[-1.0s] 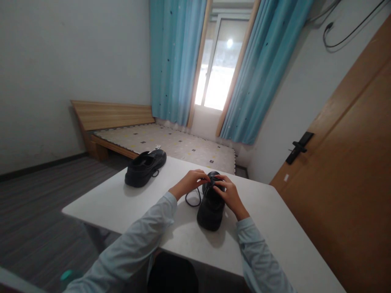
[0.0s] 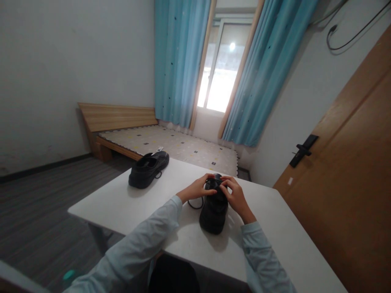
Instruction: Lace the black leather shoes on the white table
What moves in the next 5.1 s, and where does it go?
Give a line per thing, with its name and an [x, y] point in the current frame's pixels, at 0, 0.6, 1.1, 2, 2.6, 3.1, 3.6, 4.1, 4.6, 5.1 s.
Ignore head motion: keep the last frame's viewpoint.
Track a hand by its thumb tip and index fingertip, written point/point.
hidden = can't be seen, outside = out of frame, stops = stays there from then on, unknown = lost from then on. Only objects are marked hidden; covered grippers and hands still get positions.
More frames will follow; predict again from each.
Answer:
black shoelace: [203, 199] [226, 191] [226, 196] [203, 186] [201, 185] [204, 181] [220, 177] [224, 177] [218, 175] [224, 182]
left hand: [216, 193]/[215, 177] [216, 192]/[217, 179] [215, 192]/[218, 179] [201, 186]/[194, 187] [198, 173]/[199, 175] [201, 170]/[205, 170] [218, 176]/[219, 176] [220, 178]/[224, 177] [203, 171]/[203, 170] [214, 181]/[217, 172]
right hand: [221, 185]/[221, 189] [236, 179]/[235, 183] [237, 181]/[235, 184] [225, 189]/[227, 188] [235, 183]/[233, 180] [234, 180]/[230, 178] [225, 181]/[223, 178] [229, 181]/[227, 181] [233, 182]/[233, 183] [226, 185]/[225, 185]

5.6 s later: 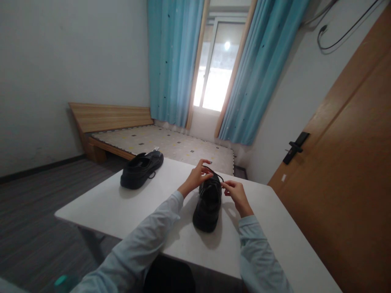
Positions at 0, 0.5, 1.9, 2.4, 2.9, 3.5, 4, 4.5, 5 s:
black shoelace: [218, 176] [218, 176] [218, 179] [219, 179] [214, 177] [211, 177] [203, 170] [195, 173] [198, 177]
left hand: [213, 176]/[210, 165] [215, 181]/[216, 181] [213, 186]/[215, 183] [215, 180]/[214, 179] [208, 169]/[207, 170] [198, 158]/[195, 160] [188, 152]/[186, 155] [179, 150]/[177, 153] [199, 168]/[199, 170]
right hand: [221, 183]/[221, 186] [220, 183]/[222, 186] [221, 183]/[222, 188] [221, 182]/[223, 184] [225, 182]/[225, 183] [230, 181]/[230, 180] [227, 184]/[227, 185] [229, 184]/[228, 183] [217, 182]/[214, 183]

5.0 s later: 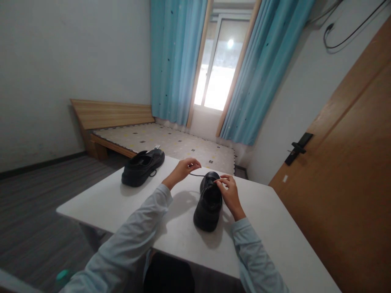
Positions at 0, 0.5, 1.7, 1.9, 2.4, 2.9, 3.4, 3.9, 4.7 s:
black shoelace: [199, 175] [207, 180] [208, 182] [208, 182] [209, 183] [213, 181] [227, 175] [234, 181] [227, 184]
left hand: [200, 166]/[200, 168] [207, 180]/[207, 178] [207, 181]/[208, 178] [208, 181]/[208, 179] [209, 181]/[209, 179] [213, 189]/[213, 175] [212, 189]/[212, 171] [211, 188]/[211, 172] [211, 188]/[212, 175]
right hand: [218, 181]/[214, 182] [217, 181]/[213, 182] [215, 181]/[210, 182] [215, 181]/[211, 182] [212, 182]/[210, 183] [215, 180]/[214, 182] [242, 171]/[239, 173] [261, 173]/[260, 176] [223, 180]/[223, 179]

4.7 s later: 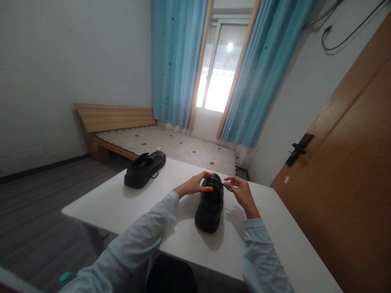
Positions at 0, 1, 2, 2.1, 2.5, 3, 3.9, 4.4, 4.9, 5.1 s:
black shoelace: [228, 186] [216, 183] [211, 176] [209, 177] [206, 183] [203, 193] [208, 191] stops
left hand: [213, 190]/[213, 178] [216, 191]/[217, 186] [209, 169]/[207, 171] [208, 168]/[206, 171] [210, 174]/[208, 175] [211, 179]/[209, 181] [213, 179]/[210, 180] [208, 179]/[207, 181] stops
right hand: [224, 182]/[224, 181] [216, 183]/[215, 180] [212, 195]/[219, 175] [212, 195]/[218, 175] [213, 196]/[218, 177] [216, 190]/[219, 178] [218, 180]/[220, 184] [220, 180]/[223, 184] [222, 183]/[225, 187] [222, 183]/[224, 186]

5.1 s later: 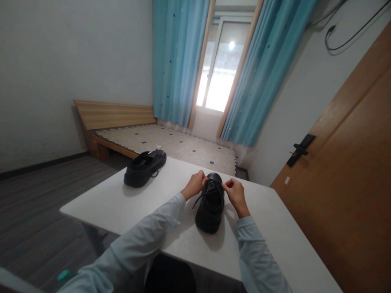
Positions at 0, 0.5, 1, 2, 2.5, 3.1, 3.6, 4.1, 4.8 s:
left hand: [206, 179]/[205, 180] [210, 179]/[211, 181] [211, 182]/[212, 181] [216, 183]/[213, 183] [210, 178]/[209, 181] [208, 178]/[206, 182] [205, 181]/[204, 183] [210, 181]/[207, 183] [218, 185]/[215, 183]
right hand: [223, 183]/[225, 186] [223, 185]/[217, 185] [221, 184]/[218, 187] [217, 183]/[222, 190] [220, 184]/[225, 189] [223, 188]/[226, 190] [223, 191]/[225, 193] [224, 187]/[225, 187] [219, 183]/[221, 186]

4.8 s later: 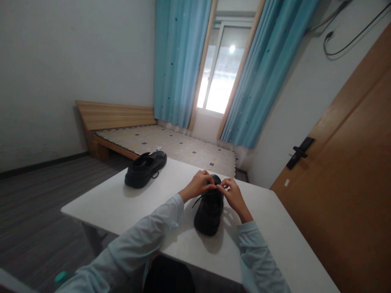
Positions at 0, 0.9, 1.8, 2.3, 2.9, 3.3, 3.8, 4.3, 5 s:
left hand: [216, 187]/[214, 186] [210, 183]/[207, 184] [215, 178]/[211, 182] [210, 176]/[206, 179] [208, 179]/[203, 181] [209, 180]/[202, 182] [211, 193]/[210, 187] [208, 193]/[208, 191] [207, 194]/[208, 192]
right hand: [218, 185]/[220, 188] [220, 188]/[225, 192] [221, 184]/[222, 189] [218, 184]/[223, 191] [218, 188]/[223, 194] [217, 189]/[223, 195] [213, 193]/[217, 187] [215, 196]/[211, 186] [212, 196]/[211, 184]

